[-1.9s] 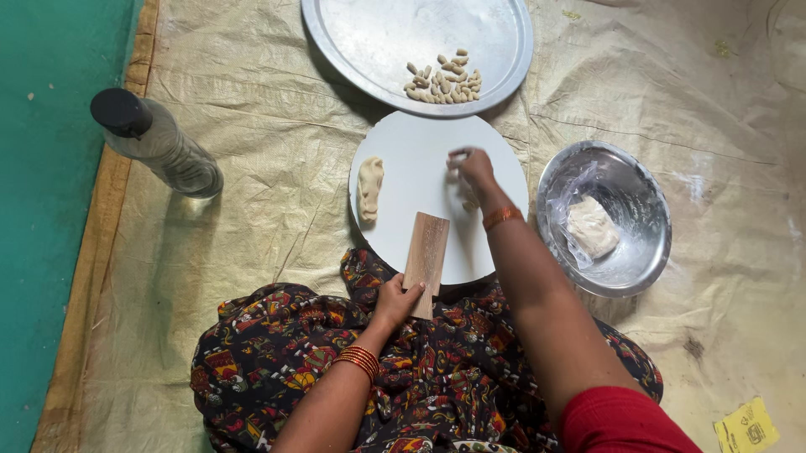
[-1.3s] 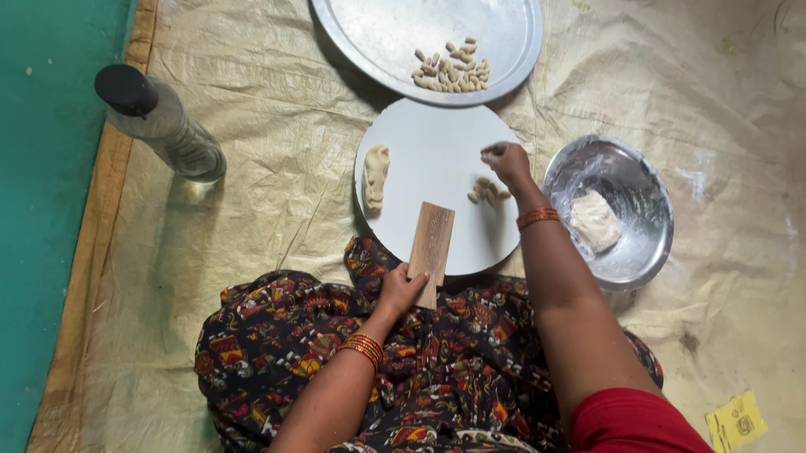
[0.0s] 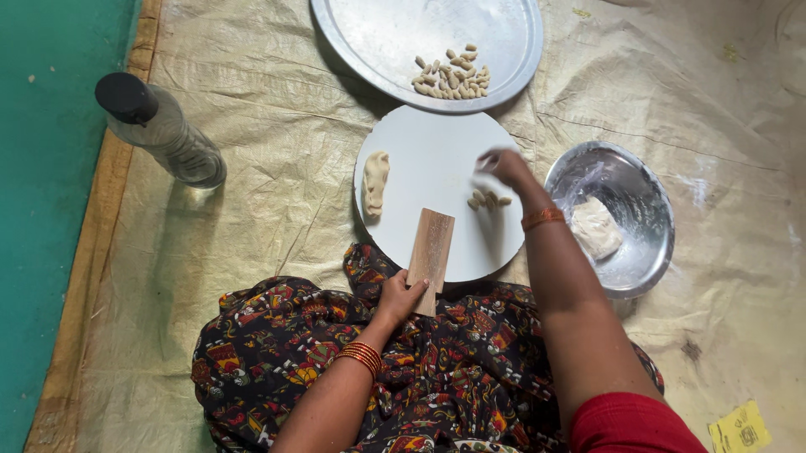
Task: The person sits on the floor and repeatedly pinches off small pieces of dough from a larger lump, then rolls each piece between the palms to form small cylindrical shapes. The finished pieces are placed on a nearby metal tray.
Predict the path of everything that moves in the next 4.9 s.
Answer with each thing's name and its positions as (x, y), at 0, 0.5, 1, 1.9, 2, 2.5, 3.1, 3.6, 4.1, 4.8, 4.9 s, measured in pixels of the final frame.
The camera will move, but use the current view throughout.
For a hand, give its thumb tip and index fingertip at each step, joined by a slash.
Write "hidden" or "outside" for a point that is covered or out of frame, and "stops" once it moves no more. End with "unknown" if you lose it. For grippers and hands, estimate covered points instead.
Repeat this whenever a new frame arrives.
small ridged dough roll: hidden hidden hidden hidden hidden hidden hidden hidden (498, 202) (480, 191) (479, 187)
right hand: (477, 171)/(477, 161) (467, 184)/(471, 175) (493, 89)/(495, 89) (481, 187)/(481, 181) (480, 182)/(478, 175) (470, 119)/(469, 114) (475, 186)/(470, 175) (465, 163)/(462, 153) (481, 149)/(487, 142) (478, 189)/(485, 188) (473, 188)/(480, 183)

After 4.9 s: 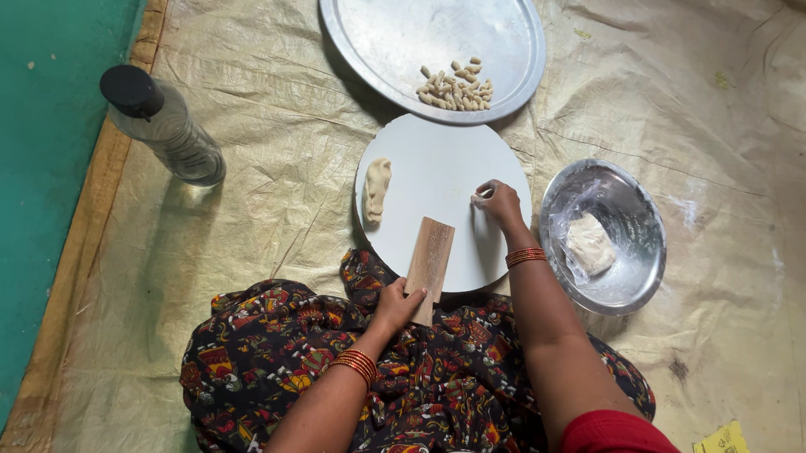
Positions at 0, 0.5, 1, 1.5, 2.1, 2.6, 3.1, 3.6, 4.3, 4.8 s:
wooden comb: (429, 268) (430, 269) (435, 267) (453, 285) (473, 293) (473, 265) (478, 245) stops
small ridged dough roll: (479, 198) (511, 103) hidden hidden hidden hidden hidden hidden hidden hidden
left hand: (426, 287)/(420, 286) (423, 290)/(418, 289) (427, 288)/(419, 286) (446, 307)/(423, 285) (437, 338)/(431, 314) (164, 399)/(170, 399) (242, 407)/(212, 398) (262, 391)/(232, 387) (233, 396)/(203, 386) (230, 392)/(202, 380)
right hand: (473, 199)/(480, 194) (507, 106)/(512, 98) (496, 236)/(499, 232) (470, 299)/(478, 274) (460, 327)/(457, 304) (445, 299)/(446, 286) (467, 263)/(461, 252) (514, 290)/(511, 281) (531, 303)/(534, 297) (521, 338)/(524, 335)

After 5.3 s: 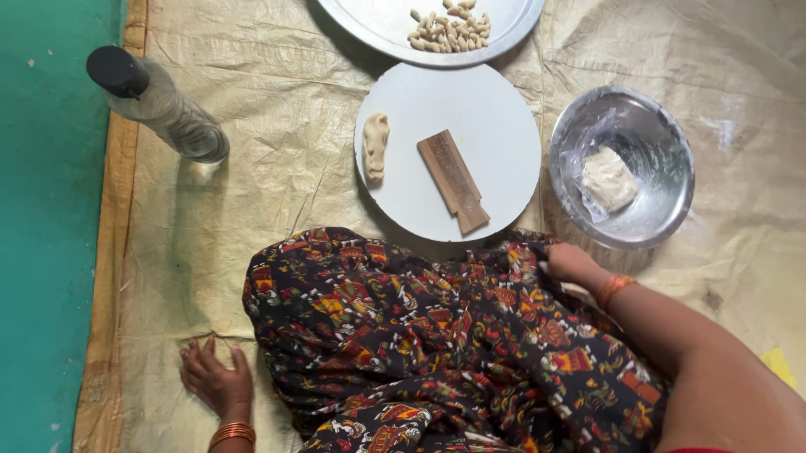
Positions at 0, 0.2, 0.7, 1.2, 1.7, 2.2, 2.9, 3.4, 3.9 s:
wooden comb: (453, 181) (453, 181) (453, 181) (462, 168) (518, 137) (520, 143) stops
long lump of dough: (375, 147) (375, 147) (375, 147) (375, 147) (381, 137) (410, 170) (409, 194) (409, 194) (401, 192)
left hand: (235, 346)/(209, 338) (194, 300)/(168, 295) (471, 250)/(465, 245) (462, 324)/(459, 324) (396, 161)/(364, 131) (387, 154)/(360, 146) (379, 193)/(380, 205) (373, 187)/(367, 197) (409, 186)/(382, 166)
right hand: (541, 262)/(547, 259) (574, 259)/(573, 256) (584, 286)/(580, 282) (441, 198)/(443, 147) (494, 147)/(505, 132) (447, 171)/(445, 166) (457, 176)/(453, 173) (454, 172)/(449, 171) (448, 177)/(442, 175)

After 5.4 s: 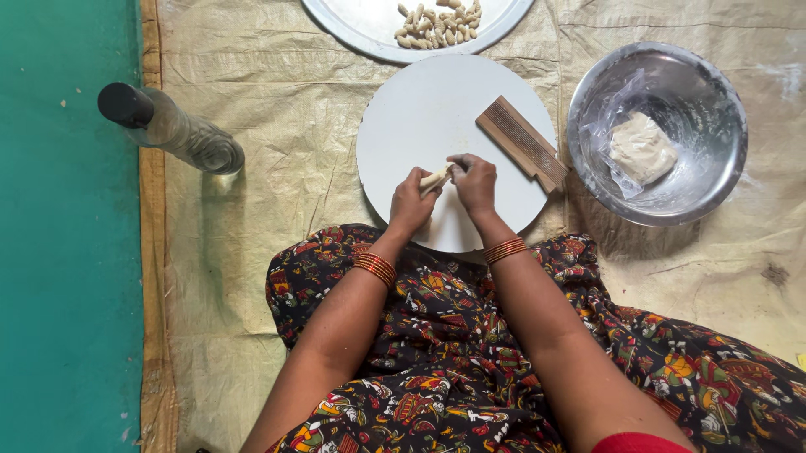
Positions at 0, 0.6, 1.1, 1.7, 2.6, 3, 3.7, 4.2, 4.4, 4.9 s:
small oval dough piece: hidden (507, 144) (465, 161) (468, 150) stops
small pinched dough piece: hidden hidden hidden hidden (491, 163) (487, 156) hidden hidden hidden (470, 169)
right hand: (455, 166)/(449, 158) (504, 146)/(507, 138) (465, 162)/(464, 152) (436, 183)/(437, 174) (495, 159)/(495, 155) (491, 159)/(488, 151) (437, 181)/(433, 168) (443, 174)/(440, 167) (468, 166)/(460, 161) (523, 145)/(532, 138)

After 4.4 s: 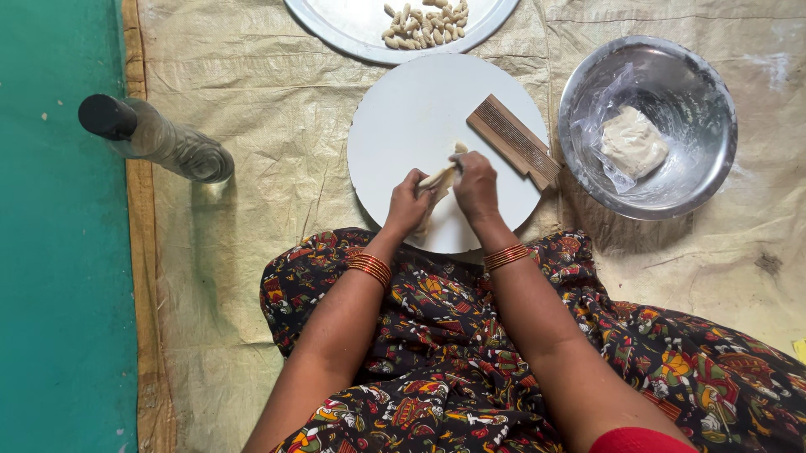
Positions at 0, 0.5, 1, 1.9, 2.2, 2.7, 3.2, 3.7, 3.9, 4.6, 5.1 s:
long lump of dough: (428, 193) (422, 194) (420, 195) (419, 197) (427, 196) (416, 197) (416, 199) (411, 195) (410, 194) (423, 197) (437, 191)
small pinched dough piece: hidden (515, 140) (480, 151) stops
small pinched dough piece: hidden hidden hidden hidden hidden (449, 177) (490, 153) (490, 161) (494, 164) (484, 175) (484, 175)
left hand: (431, 189)/(427, 184) (418, 184)/(416, 182) (421, 184)/(418, 180) (422, 191)/(424, 184) (428, 192)/(428, 188) (420, 189)/(421, 183) (416, 193)/(419, 188) (415, 182)/(414, 179) (414, 181)/(412, 178) (428, 188)/(431, 183) (433, 187)/(431, 186)
right hand: (460, 164)/(452, 160) (513, 142)/(522, 134) (493, 159)/(487, 150) (437, 180)/(436, 169) (455, 169)/(449, 166) (445, 183)/(443, 170) (490, 151)/(488, 147) (492, 157)/(490, 154) (493, 157)/(492, 161) (431, 181)/(427, 169) (457, 164)/(453, 158)

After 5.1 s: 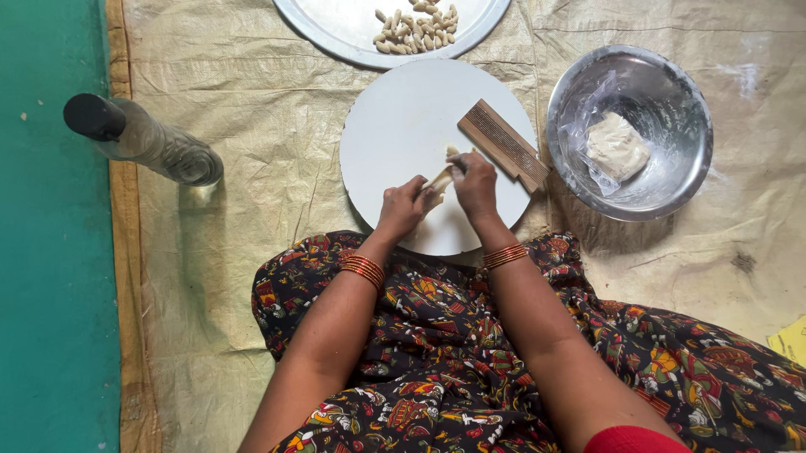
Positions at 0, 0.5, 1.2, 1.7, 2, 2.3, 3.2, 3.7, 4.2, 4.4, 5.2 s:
long lump of dough: (432, 193) (416, 197) (416, 196) (413, 202) (414, 201) (415, 201) (414, 199) (414, 197) (417, 198) stops
small pinched dough piece: hidden (518, 142) (454, 166) (430, 180) (434, 177) (474, 158) (447, 137) stops
small pinched dough piece: hidden hidden hidden hidden hidden hidden hidden hidden hidden (473, 159) (431, 144)
left hand: (428, 188)/(426, 187) (413, 181)/(415, 182) (422, 184)/(420, 165) (425, 183)/(423, 181) (422, 183)/(421, 183) (422, 180)/(421, 187) (420, 185)/(409, 165) (420, 186)/(410, 151) (422, 188)/(421, 184) (427, 195)/(430, 188) (425, 189)/(418, 181)
right hand: (452, 166)/(448, 159) (518, 143)/(525, 136) (460, 162)/(461, 153) (430, 178)/(430, 167) (435, 176)/(432, 168) (478, 157)/(475, 154) (446, 170)/(442, 161) (428, 182)/(432, 165) (432, 180)/(431, 172) (470, 159)/(468, 153) (429, 187)/(424, 172)

